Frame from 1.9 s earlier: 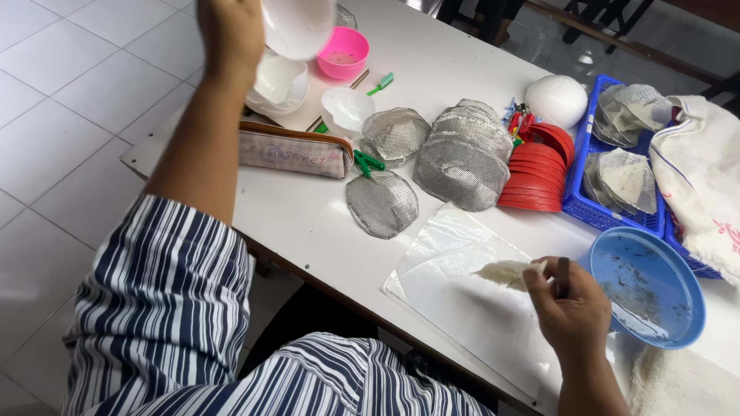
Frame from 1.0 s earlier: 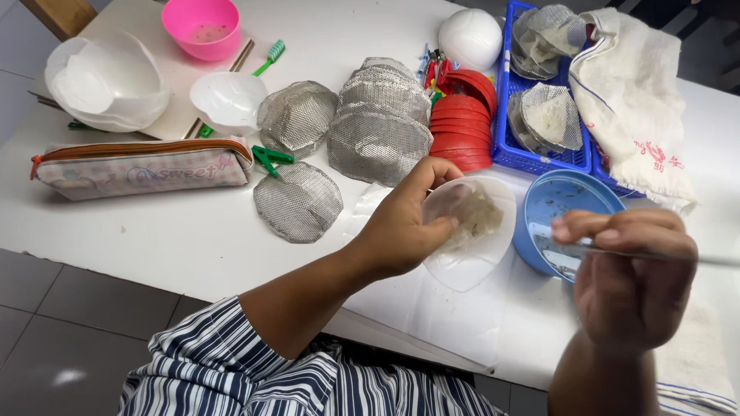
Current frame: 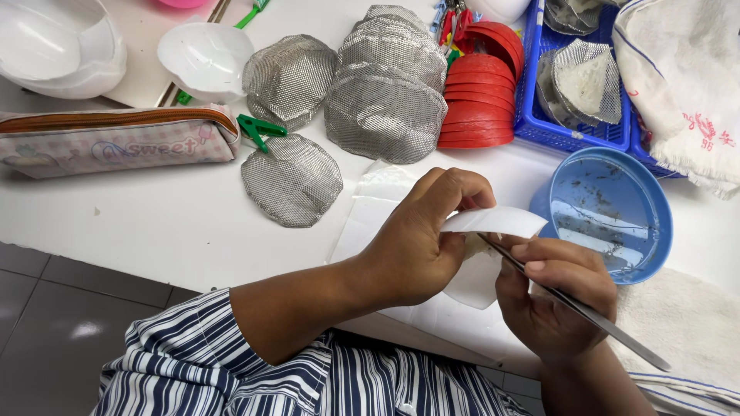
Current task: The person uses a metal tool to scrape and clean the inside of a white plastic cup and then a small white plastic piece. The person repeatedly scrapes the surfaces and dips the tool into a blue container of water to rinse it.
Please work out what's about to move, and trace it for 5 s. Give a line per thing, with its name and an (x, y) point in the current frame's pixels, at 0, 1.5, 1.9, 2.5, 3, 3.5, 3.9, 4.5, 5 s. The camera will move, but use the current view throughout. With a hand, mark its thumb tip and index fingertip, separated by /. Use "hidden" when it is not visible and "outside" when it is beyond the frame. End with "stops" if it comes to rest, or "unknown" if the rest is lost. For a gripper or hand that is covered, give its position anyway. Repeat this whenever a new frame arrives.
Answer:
white plastic cup-shaped mold: (486, 245) (486, 253) (487, 253) (488, 253) (487, 252) (471, 221) (476, 239) stops
beige fibrous bird's nest piece: (476, 243) (480, 253) (482, 254) (480, 256) (481, 253) (472, 216) (472, 230) stops
metal tweezers: (573, 300) (574, 309) (577, 308) (584, 313) (582, 310) (653, 200) (582, 287) (557, 268) (559, 261)
left hand: (469, 235)/(486, 208) (467, 243)/(488, 217) (465, 242)/(491, 218) (450, 248)/(493, 218) (465, 242)/(489, 216) (469, 208)/(457, 172) (465, 210)/(455, 197) (459, 212)/(455, 197) (456, 213)/(457, 197)
right hand: (509, 265)/(536, 271) (510, 270)/(541, 275) (510, 262)/(542, 274) (515, 268)/(555, 279) (516, 264)/(556, 279) (629, 213)/(625, 204) (522, 256)/(559, 260) (511, 235)/(532, 245) (516, 232)/(535, 240)

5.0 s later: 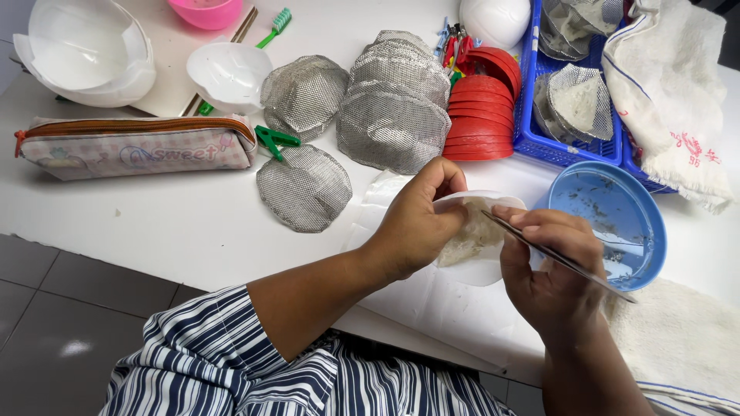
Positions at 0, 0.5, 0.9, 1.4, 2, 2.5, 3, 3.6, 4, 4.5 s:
white plastic cup-shaped mold: (476, 237) (470, 219) (472, 227) (472, 232) (470, 221) (469, 228) (467, 233) stops
beige fibrous bird's nest piece: (472, 232) (466, 215) (469, 221) (470, 225) (467, 213) (467, 218) (469, 226) stops
metal tweezers: (558, 255) (699, 201) (548, 253) (551, 254) (678, 234) (556, 269) (552, 260) (548, 257) (549, 257) (563, 261)
left hand: (459, 214)/(460, 198) (461, 194)/(452, 181) (456, 200)/(459, 185) (457, 205)/(461, 187) (449, 196)/(455, 182) (454, 203)/(468, 179) (459, 207)/(474, 182) (458, 206)/(474, 183) (460, 206)/(475, 187) (460, 208)/(475, 189)
right hand: (517, 231)/(535, 236) (735, 211)/(698, 201) (509, 234)/(527, 233) (511, 232)/(527, 234) (670, 219)/(695, 232) (503, 241)/(537, 251) (506, 224)/(522, 240) (507, 223)/(521, 237) (507, 224)/(519, 239) (510, 227)/(527, 244)

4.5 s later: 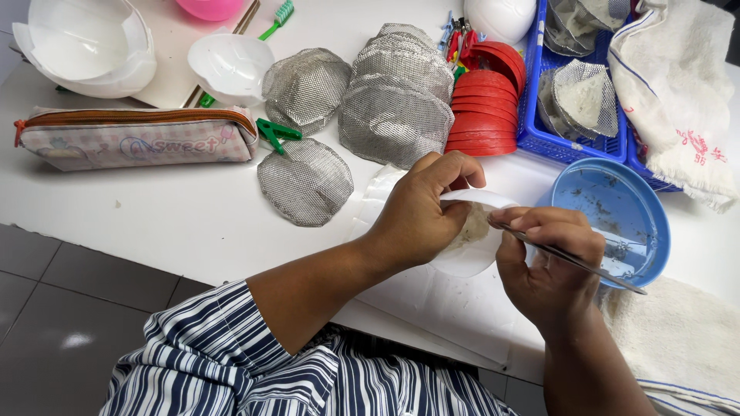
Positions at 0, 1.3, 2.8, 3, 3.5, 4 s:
white plastic cup-shaped mold: (469, 231) (478, 222) (484, 230) stops
metal tweezers: (567, 257) (617, 261) (538, 281) (548, 283) (549, 287) (543, 283)
left hand: (462, 202)/(478, 183) (474, 201)/(492, 177) (478, 213)/(503, 192) stops
right hand: (513, 221)/(530, 238) (571, 249)/(615, 252) (487, 243)/(512, 249) (494, 246)/(527, 255) (495, 243)/(527, 257) (491, 242)/(519, 252)

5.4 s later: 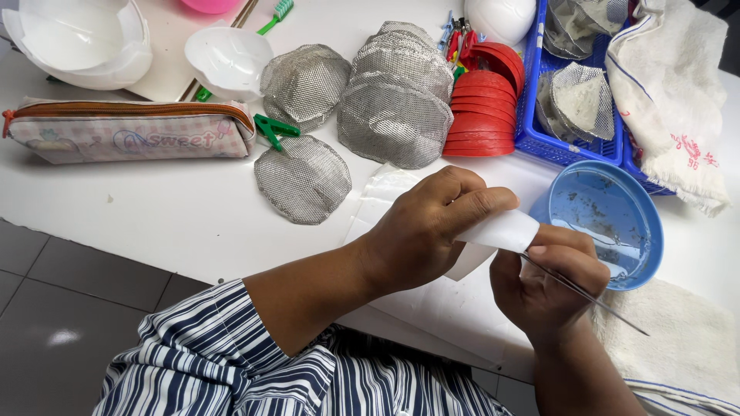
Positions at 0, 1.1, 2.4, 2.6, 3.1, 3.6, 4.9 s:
metal tweezers: (578, 290) (629, 272) (574, 294) (565, 290) (571, 299) (561, 291) (609, 305)
left hand: (476, 219)/(509, 199) (467, 206)/(503, 182) (482, 214)/(509, 200) (483, 214)/(508, 199) (487, 218)/(508, 201) (481, 215)/(507, 197) (468, 204)/(502, 186)
right hand: (508, 243)/(550, 257) (603, 247)/(673, 297) (509, 248)/(546, 260) (498, 250)/(525, 257) (506, 251)/(543, 264) (498, 251)/(529, 258) (543, 251)/(591, 275)

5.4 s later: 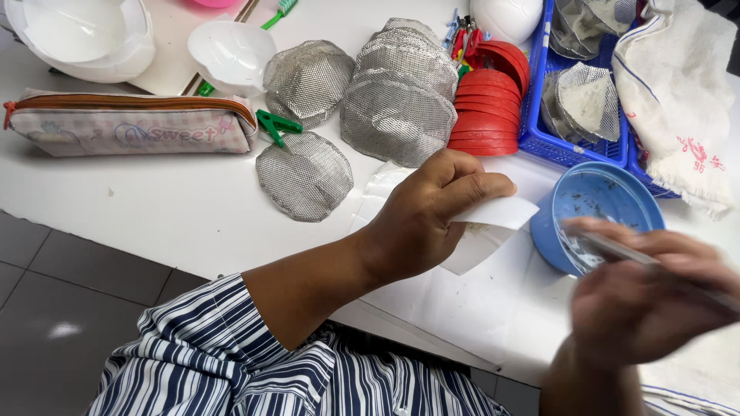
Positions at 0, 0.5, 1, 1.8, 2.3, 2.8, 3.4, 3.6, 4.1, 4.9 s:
white plastic cup-shaped mold: (486, 228) (487, 235) (486, 235) (486, 237) (486, 237) (484, 235) (484, 234) (482, 233) (482, 234) (478, 208)
beige fibrous bird's nest piece: (479, 232) (480, 236) (480, 237) (477, 239) (480, 238) (476, 236) (476, 235) (478, 233) (475, 235) (468, 208)
metal tweezers: (651, 263) (569, 292) (569, 294) (564, 285) (573, 289) (549, 276) (553, 277) (553, 280) (552, 273) (677, 199)
left hand: (483, 206)/(508, 185) (498, 228)/(510, 194) (500, 235)/(510, 194) (496, 221)/(510, 197) (498, 227)/(511, 196) (488, 215)/(511, 198) (492, 218)/(510, 195) (499, 227)/(509, 192) (489, 216)/(511, 198) (464, 189)/(489, 154)
right hand: (649, 264)/(682, 269) (507, 249)/(546, 263) (508, 244)/(549, 265) (504, 249)/(548, 260) (508, 245)/(547, 258) (499, 244)/(524, 248) (501, 244)/(533, 252) (503, 242)/(533, 256) (501, 241)/(531, 247) (651, 195)/(661, 188)

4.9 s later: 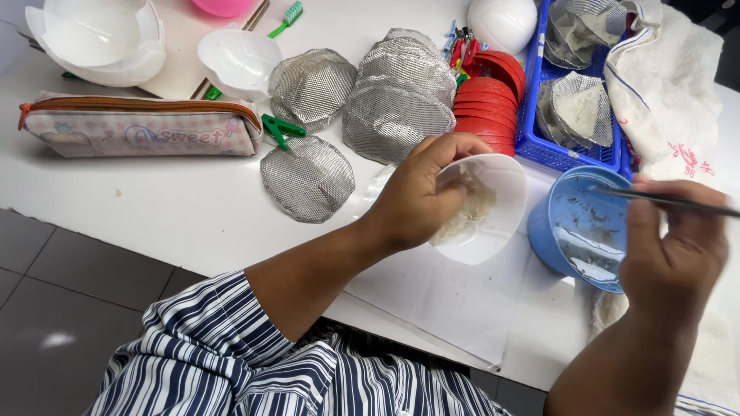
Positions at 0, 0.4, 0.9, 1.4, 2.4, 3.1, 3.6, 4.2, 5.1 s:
white plastic cup-shaped mold: (478, 208) (480, 219) (475, 219) (475, 216) (474, 211) (473, 212) (473, 213) (474, 221) (475, 223)
metal tweezers: (667, 200) (626, 274) (553, 255) (554, 253) (565, 253) (555, 250) (565, 247) stops
left hand: (464, 189)/(488, 156) (469, 198)/(488, 164) (464, 199)/(491, 177) (468, 201)/(491, 179) (479, 200)/(490, 178) (468, 199)/(491, 173) (468, 199)/(494, 176) (472, 199)/(497, 176) (464, 198)/(499, 176)
right hand: (643, 197)/(651, 189) (575, 255)/(621, 257) (519, 244)/(542, 240) (520, 243)/(538, 237) (529, 240)/(550, 236) (517, 226)/(529, 233) (527, 227)/(542, 233) (531, 231)/(556, 234) (529, 226)/(549, 231)

